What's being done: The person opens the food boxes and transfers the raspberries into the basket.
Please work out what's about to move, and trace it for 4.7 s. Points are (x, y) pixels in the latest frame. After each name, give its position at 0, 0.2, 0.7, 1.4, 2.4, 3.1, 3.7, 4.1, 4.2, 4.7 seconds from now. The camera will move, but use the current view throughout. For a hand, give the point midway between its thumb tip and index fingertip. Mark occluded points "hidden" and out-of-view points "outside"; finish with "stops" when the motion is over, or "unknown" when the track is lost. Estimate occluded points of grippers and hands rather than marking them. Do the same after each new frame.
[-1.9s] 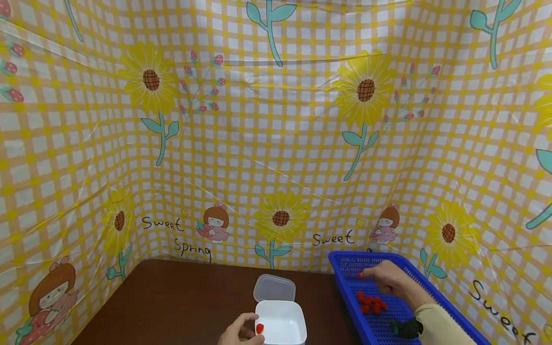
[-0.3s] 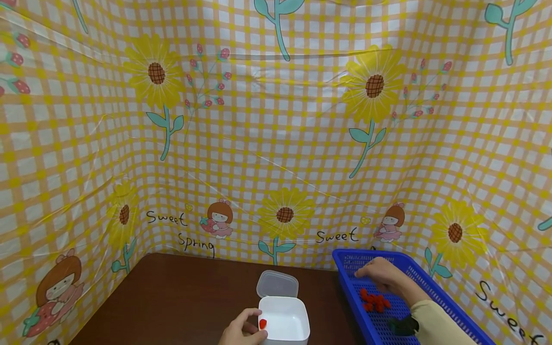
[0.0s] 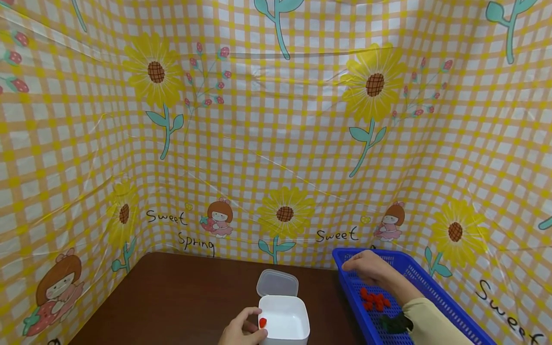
red raspberry: (262, 323) (262, 323) (262, 323) (262, 323) (262, 323) (262, 323) (262, 323) (263, 323) (264, 323) (268, 313)
right hand: (361, 268) (352, 268) (324, 273) (297, 286) (281, 305) (278, 316) (277, 321) (279, 320) (280, 320) (284, 312)

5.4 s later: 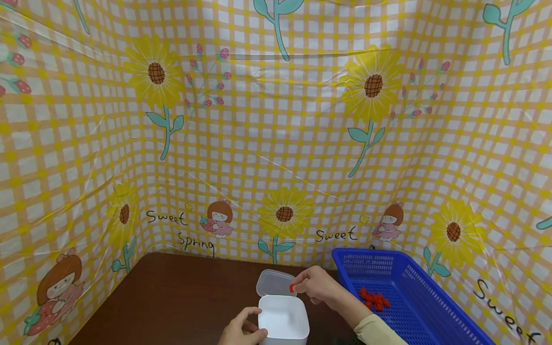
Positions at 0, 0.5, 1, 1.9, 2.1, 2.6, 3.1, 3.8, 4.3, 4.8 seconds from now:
red raspberry: (292, 287) (315, 272) (342, 263) (371, 278) (376, 281) (388, 291) hidden hidden hidden hidden
right hand: (306, 286) (328, 270) (353, 261) (385, 278) (389, 281) (404, 290) unknown

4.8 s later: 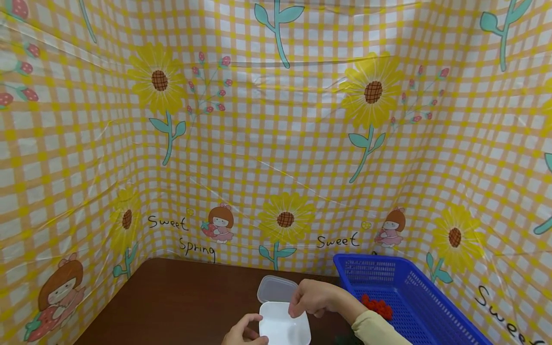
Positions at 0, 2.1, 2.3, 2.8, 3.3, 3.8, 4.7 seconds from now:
right hand: (306, 312) (285, 334) (285, 334) (284, 327) (281, 327) (282, 326) (283, 321)

